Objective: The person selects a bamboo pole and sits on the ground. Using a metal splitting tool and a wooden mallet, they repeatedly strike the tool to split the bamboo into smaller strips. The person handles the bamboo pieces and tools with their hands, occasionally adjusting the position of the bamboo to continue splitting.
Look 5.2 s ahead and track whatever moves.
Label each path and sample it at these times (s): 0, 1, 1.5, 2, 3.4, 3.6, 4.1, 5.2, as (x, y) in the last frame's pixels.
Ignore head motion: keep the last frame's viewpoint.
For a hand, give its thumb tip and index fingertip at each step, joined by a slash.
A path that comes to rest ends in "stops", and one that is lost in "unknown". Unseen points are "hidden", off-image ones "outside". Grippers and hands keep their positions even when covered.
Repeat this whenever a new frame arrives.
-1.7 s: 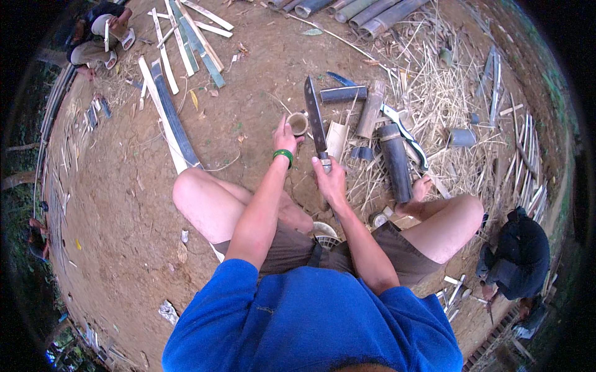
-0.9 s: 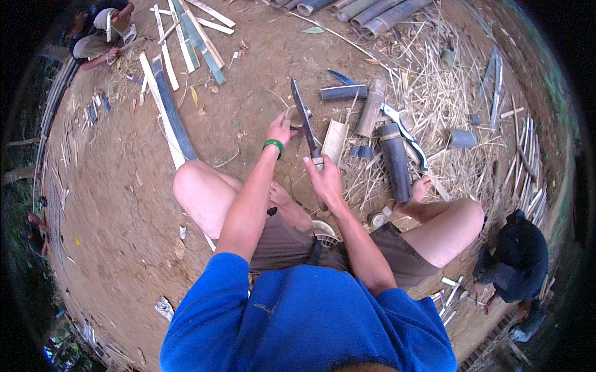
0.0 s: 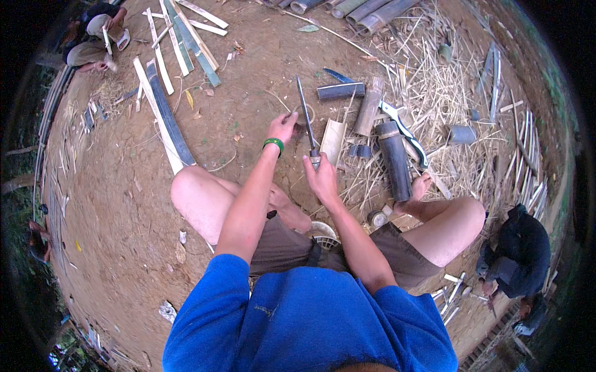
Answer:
machete with wooden handle: (308, 128) (300, 132) (298, 133) (303, 135) (302, 132) (299, 133) (302, 139) (278, 125)
thick dark bamboo mallet: (394, 161) (394, 161) (394, 161) (394, 161) (387, 136) (381, 59) (298, 84) (426, 77)
left hand: (294, 115)/(291, 115) (319, 200)/(304, 172) (317, 175)/(303, 165) (316, 173)/(306, 168) (322, 176)/(301, 163) (318, 177)/(298, 165) (319, 176)/(299, 164) (247, 150)/(246, 140)
right hand: (306, 157)/(316, 158) (298, 159)/(309, 160) (296, 164)/(311, 164) (297, 163)/(310, 166) (380, 157)/(404, 148) (378, 104)/(406, 84) (335, 115)/(340, 72) (349, 136)/(408, 93)

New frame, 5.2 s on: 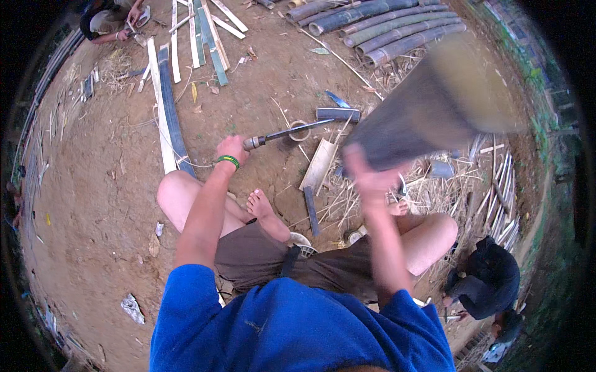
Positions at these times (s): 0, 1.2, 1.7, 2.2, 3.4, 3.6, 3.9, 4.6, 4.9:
machete with wooden handle: (277, 135) (269, 136) (271, 131) (286, 131) (288, 128) (283, 122) (285, 120) (292, 130) (299, 125)
thick dark bamboo mallet: (424, 112) (338, 93) (321, 165) (472, 84) (326, 149) (350, 121) (424, 91) (338, 120) (318, 137)
short hollow bamboo tube: (298, 132) (298, 132) (298, 132) (298, 132) (298, 132) (298, 132) (294, 121) (307, 125) (307, 125)
left hand: (244, 153)/(245, 143) (236, 160)/(236, 153) (240, 154)/(240, 145) (254, 145)/(254, 140) (264, 137)/(265, 131) (253, 136)/(254, 131) (254, 131)/(254, 126) (263, 141)/(261, 134) (269, 137)/(269, 132)
right hand: (352, 150)/(406, 123) (317, 147)/(365, 117) (314, 181)/(323, 172) (406, 132)/(447, 97) (321, 176)/(344, 163) (335, 162)/(360, 145) (338, 143)/(375, 121) (328, 154)/(355, 137) (323, 167)/(354, 150)

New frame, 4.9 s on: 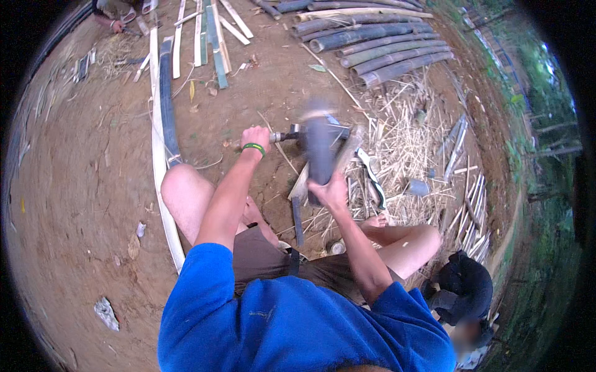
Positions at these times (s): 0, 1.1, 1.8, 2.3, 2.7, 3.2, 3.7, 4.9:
machete with wooden handle: (291, 136) (285, 143) (284, 144) (280, 137) (279, 135) (281, 143) (285, 141) (299, 124)
thick dark bamboo mallet: (319, 149) (331, 150) (378, 110) (354, 140) (366, 82) (387, 95) (358, 123) (418, 117)
short hollow bamboo tube: (306, 137) (306, 137) (306, 137) (306, 137) (297, 133) (304, 139) (304, 139) (314, 125)
left hand: (260, 145)/(260, 140) (257, 157)/(258, 151) (254, 152)/(254, 148) (255, 146)/(252, 140) (253, 138)/(252, 137) (257, 146)/(257, 145) (264, 149)/(261, 145) (262, 128)/(261, 123)
right hand: (318, 177)/(347, 163) (323, 178)/(342, 169) (361, 141)/(388, 133) (339, 164)/(357, 159) (344, 125)/(371, 107) (352, 137)/(378, 124) (334, 155)/(357, 143) (342, 129)/(374, 122)

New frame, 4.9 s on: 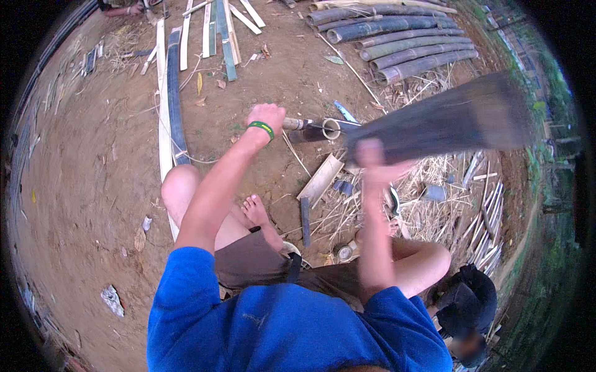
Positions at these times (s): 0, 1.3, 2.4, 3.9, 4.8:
machete with wooden handle: (307, 125) (279, 137) (278, 155) (338, 176) (309, 149)
thick dark bamboo mallet: (438, 124) (378, 77) (384, 106) (410, 221) (410, 221)
short hollow bamboo tube: (319, 132) (298, 138) hidden hidden hidden
split bamboo half: hidden hidden (280, 209) (283, 197) (288, 149)
left hand: (267, 128)/(267, 123) (256, 141)/(256, 137) (254, 168)/(249, 162) (290, 217)/(292, 213) (287, 147)/(283, 146)
right hand: (351, 138)/(388, 129) (325, 128)/(370, 109) (360, 141)/(391, 130) (333, 192)/(335, 197) (311, 182)/(316, 190)

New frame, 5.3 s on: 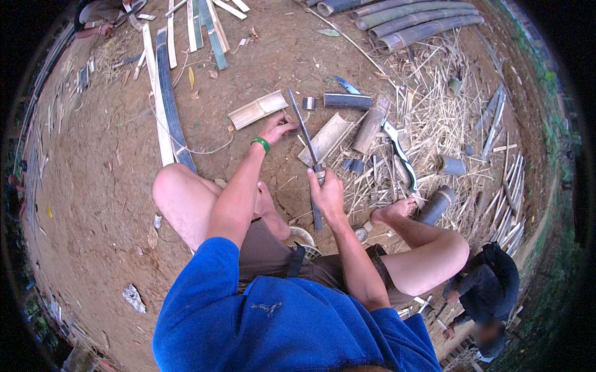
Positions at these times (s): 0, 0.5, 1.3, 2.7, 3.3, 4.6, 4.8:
machete with wooden handle: (306, 138) (308, 134) (319, 129) (313, 130) (306, 134) (311, 130) (312, 137)
pale brown bamboo mallet: (372, 124) (372, 124) (372, 124) (372, 124) (379, 121) (387, 110) (365, 108)
split bamboo half: (292, 128) (292, 121) (303, 117) (306, 113) stops
left hand: (295, 125)/(292, 124) (295, 120)/(292, 120) (307, 119)/(302, 118) (317, 189)/(308, 167) (316, 181)/(307, 174) (315, 176)/(306, 168) (310, 168)/(299, 161)
right hand: (310, 171)/(321, 175) (310, 171)/(318, 178) (318, 163)/(324, 170) (307, 159)/(316, 166) (344, 135)/(355, 143) (352, 135)/(378, 115) (353, 142)/(371, 127)

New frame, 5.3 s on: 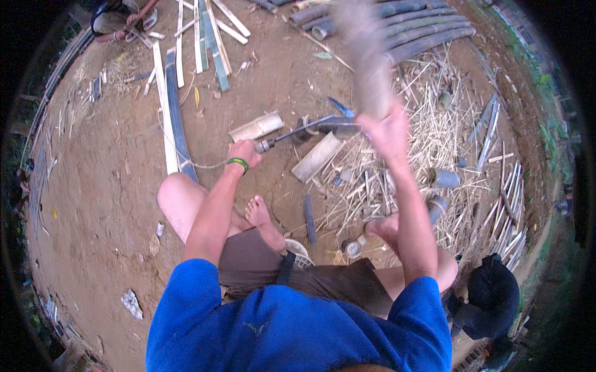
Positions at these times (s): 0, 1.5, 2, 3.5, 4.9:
machete with wooden handle: (284, 137) (277, 143) (282, 142) (302, 163) (327, 148)
pale brown bamboo mallet: (365, 58) (430, 71) (359, 84) (362, 170) (361, 173)
split bamboo half: (256, 127) (256, 127) (256, 127) (256, 127) (296, 131)
left hand: (256, 156)/(255, 150) (259, 165)/(256, 160) (260, 162)/(257, 157) (317, 180)/(306, 190) (292, 132)/(291, 135)
right hand: (360, 120)/(381, 101) (356, 119)/(378, 111) (363, 129)/(376, 117) (347, 185)/(361, 187) (315, 180)/(317, 186)

